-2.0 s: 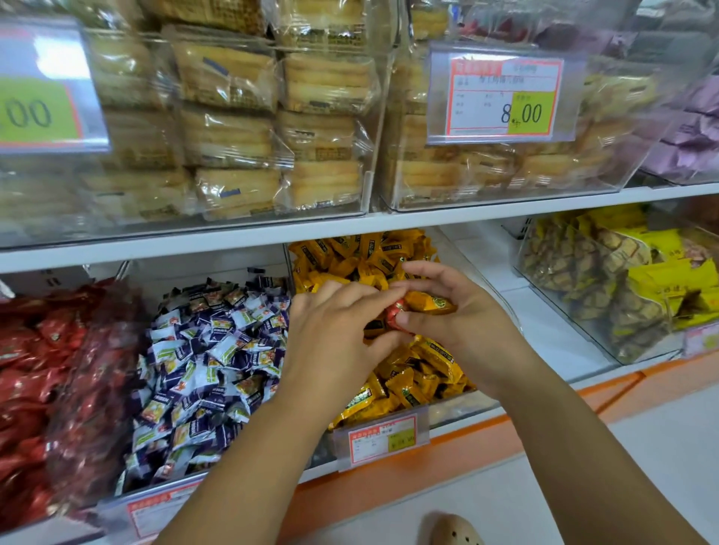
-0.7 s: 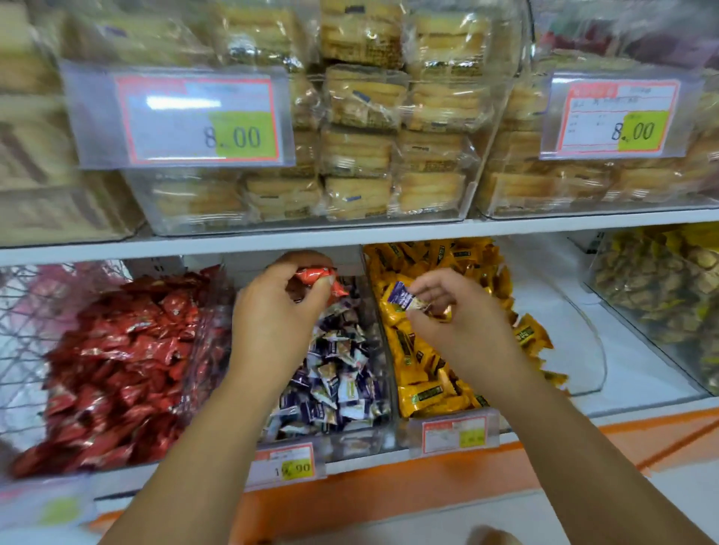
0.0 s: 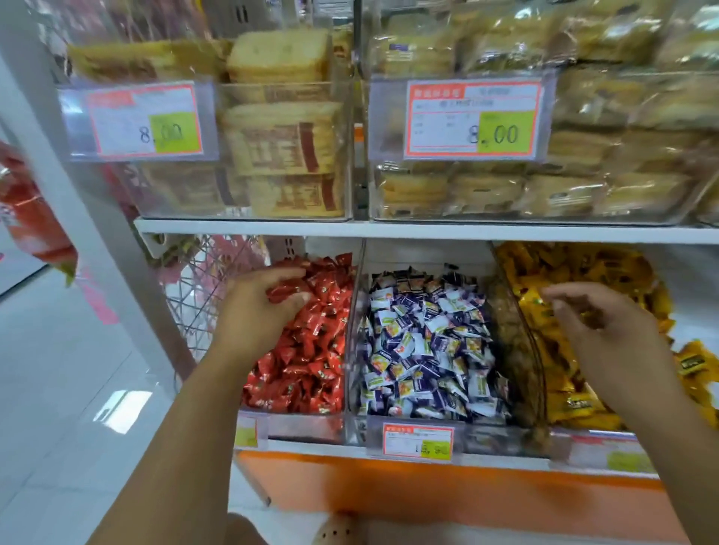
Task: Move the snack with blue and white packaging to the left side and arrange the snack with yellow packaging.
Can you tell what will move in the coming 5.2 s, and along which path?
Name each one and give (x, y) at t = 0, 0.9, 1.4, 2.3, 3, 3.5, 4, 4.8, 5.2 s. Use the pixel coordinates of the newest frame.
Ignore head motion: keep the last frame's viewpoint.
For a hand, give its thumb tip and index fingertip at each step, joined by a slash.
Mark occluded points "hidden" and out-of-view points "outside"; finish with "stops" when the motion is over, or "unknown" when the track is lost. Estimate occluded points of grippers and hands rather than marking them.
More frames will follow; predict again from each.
pile of yellow wrapped candies: (595, 320) (602, 332) (600, 331) (608, 343) (610, 344) (635, 347) (606, 336) (593, 351) (614, 345)
red wrapped candy: hidden hidden hidden hidden (658, 335) (626, 330) (625, 333) (553, 286) (580, 295)
left hand: (311, 295)/(308, 272) (643, 398)/(615, 369) (655, 367)/(641, 348) (619, 336)/(615, 294) (623, 342)/(606, 304) (631, 335)/(620, 319) (635, 337)/(617, 322) (559, 293)/(554, 282) (584, 303)/(577, 284)
right hand: (554, 299)/(538, 292) (647, 392)/(649, 334) (623, 333)/(618, 334) (660, 338)/(644, 317) (672, 332)/(664, 310) outside/(692, 336) (641, 432)/(637, 361) (589, 272)/(597, 242) (685, 290)/(646, 281)

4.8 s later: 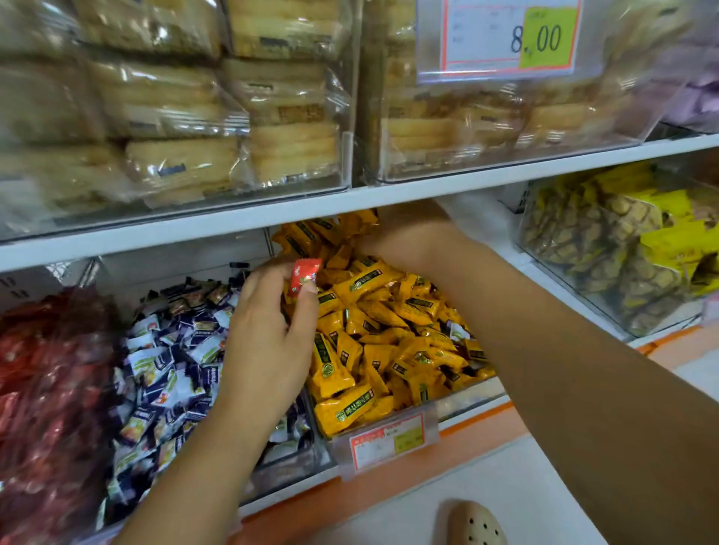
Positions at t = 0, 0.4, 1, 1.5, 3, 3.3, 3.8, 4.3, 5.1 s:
pile of yellow wrapped candies: (376, 326) (387, 317) (388, 310) (389, 313) (383, 317) (376, 314) (381, 313) (378, 323) (378, 323)
red wrapped candy: (306, 273) (330, 279) (376, 313) (373, 311) (366, 304) (359, 299) (369, 303) (358, 309) (340, 307)
red wrapped candy: hidden hidden hidden (461, 346) (445, 344) (444, 348) (436, 353) (450, 334) hidden
left hand: (309, 282)/(309, 268) (331, 287)/(330, 265) (380, 320)/(379, 302) (376, 317)/(376, 297) (370, 305)/(367, 280) (359, 306)/(360, 276) (368, 310)/(368, 278) (357, 317)/(358, 289) (362, 309)/(371, 286)
right hand: (353, 244)/(360, 210) (433, 244)/(406, 242) (451, 359)/(458, 337) (472, 281)/(442, 264) (450, 352)/(457, 345) (450, 359)/(456, 352) (435, 372)/(434, 365) (445, 341)/(450, 336) (361, 320)/(349, 308)

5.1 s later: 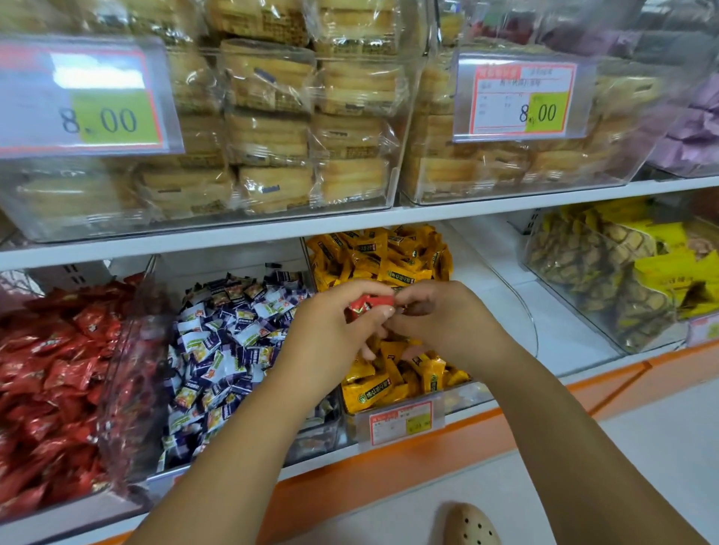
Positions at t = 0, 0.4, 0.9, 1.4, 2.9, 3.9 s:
pile of yellow wrapped candies: (382, 281) (382, 281) (382, 281) (399, 315) (390, 303) (390, 303)
red wrapped candy: (371, 303) (348, 289) (351, 302) (351, 314) (395, 320) (71, 304)
left hand: (389, 306)/(398, 288) (359, 284)/(373, 288) (365, 296)/(382, 304) (370, 308)/(382, 319) (428, 325)/(419, 279) (73, 310)/(73, 292)
right hand: (386, 316)/(377, 305) (480, 304)/(452, 277) (493, 319)/(467, 311) (480, 356)/(468, 356) (437, 308)/(428, 294) (247, 318)/(233, 284)

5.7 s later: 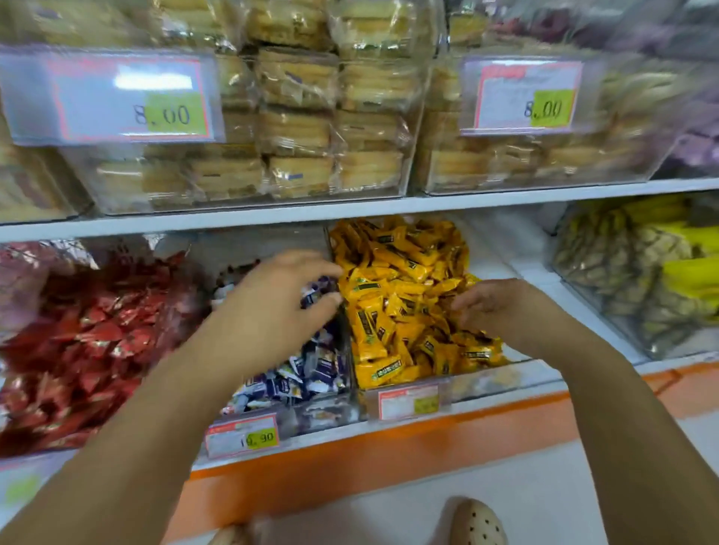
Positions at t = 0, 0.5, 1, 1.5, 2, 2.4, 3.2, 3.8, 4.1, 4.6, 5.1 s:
pile of yellow wrapped candies: (410, 301) (415, 292) (419, 296) (417, 298) (414, 297) (414, 297) (411, 280) (420, 288) (413, 293) (413, 303) (415, 289)
red wrapped candy: hidden hidden hidden hidden hidden (459, 348) (425, 311) (397, 280) (385, 268) (370, 261) (358, 271)
left hand: (337, 287)/(343, 261) (428, 353)/(432, 310) (423, 339)/(423, 317) (424, 337)/(437, 305) (421, 339)/(434, 307) (424, 338)/(434, 306) (436, 309)/(442, 290) (393, 279)/(394, 280) (381, 269)/(396, 256) (365, 263)/(381, 250) (351, 269)/(368, 266)
right hand: (460, 318)/(448, 315) (441, 357)/(439, 332) (438, 267)/(452, 241) (461, 337)/(448, 341) (439, 363)/(455, 360) (446, 369)/(443, 343) (421, 306)/(420, 289) (366, 381)/(383, 306) (393, 343)/(403, 321) (460, 312)/(471, 260) (355, 375)/(343, 308)

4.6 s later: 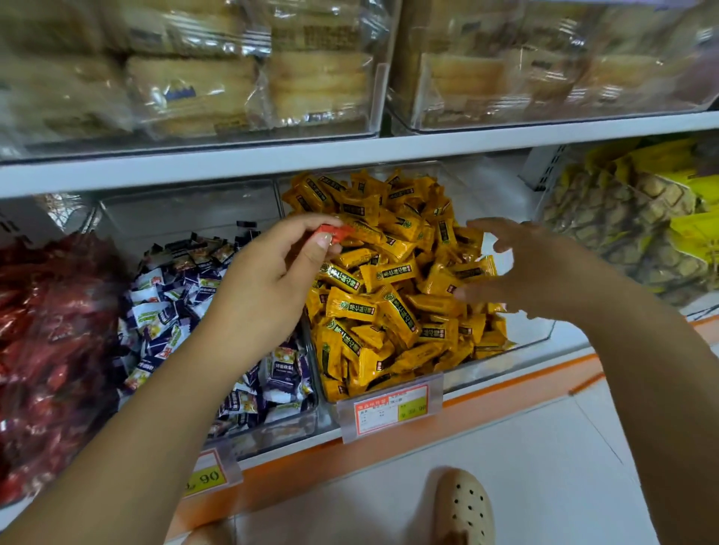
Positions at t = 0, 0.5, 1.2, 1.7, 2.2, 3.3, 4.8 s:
pile of yellow wrapped candies: (393, 287) (394, 265) (378, 278) (397, 271) (398, 270) (391, 294) (381, 278)
red wrapped candy: (334, 233) (318, 247) (318, 249) (316, 255) (314, 255) (317, 277) (272, 274)
left hand: (327, 236)/(348, 217) (308, 245)/(332, 239) (307, 249)/(331, 247) (307, 255)/(335, 252) (306, 255)/(331, 250) (357, 283)/(348, 273) (313, 273)/(307, 238)
right hand: (450, 291)/(462, 224) (323, 377)/(303, 293) (395, 299)/(395, 281) (387, 339)/(350, 312) (386, 328)/(375, 330) (382, 256)/(375, 264) (388, 301)/(390, 283)

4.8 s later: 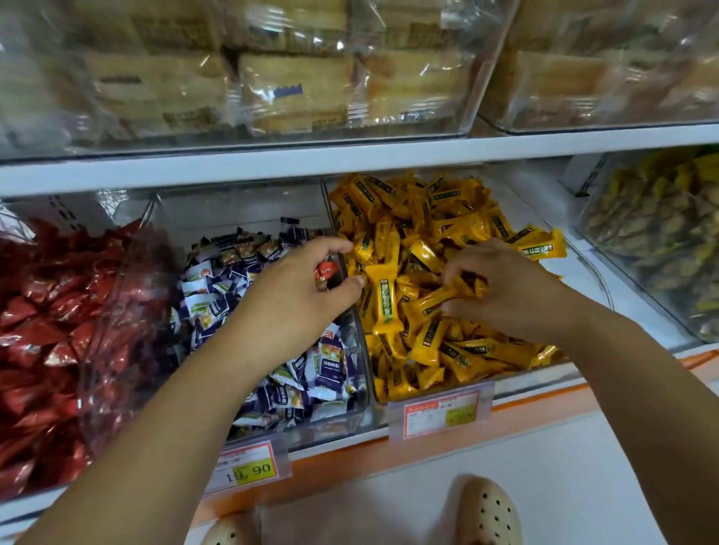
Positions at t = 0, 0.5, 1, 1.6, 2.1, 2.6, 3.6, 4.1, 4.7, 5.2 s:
pile of yellow wrapped candies: (433, 281) (456, 275) (451, 276) (450, 275) (454, 273) (445, 274) (453, 275) (439, 267) stops
red wrapped candy: (326, 272) (327, 273) (326, 275) (325, 275) (338, 288) (340, 293) (339, 294) (305, 271) (217, 277) (22, 284)
blue and white wrapped candy: hidden hidden hidden hidden (386, 288) (369, 277) (369, 277) (336, 252) hidden hidden
left hand: (367, 273)/(360, 237) (367, 274)/(362, 240) (366, 274)/(363, 241) (367, 274)/(364, 241) (395, 301)/(393, 278) (380, 286)/(342, 306) (380, 284)/(343, 307) (349, 263)/(329, 293) (224, 274)/(251, 233) (67, 285)/(42, 230)
right hand: (435, 304)/(439, 286) (362, 361)/(351, 351) (366, 369)/(360, 350) (358, 361)/(358, 357) (391, 283)/(388, 292) (415, 344)/(390, 347) (389, 354)/(381, 340) (417, 301)/(413, 308) (336, 264)/(325, 261) (337, 269)/(319, 268)

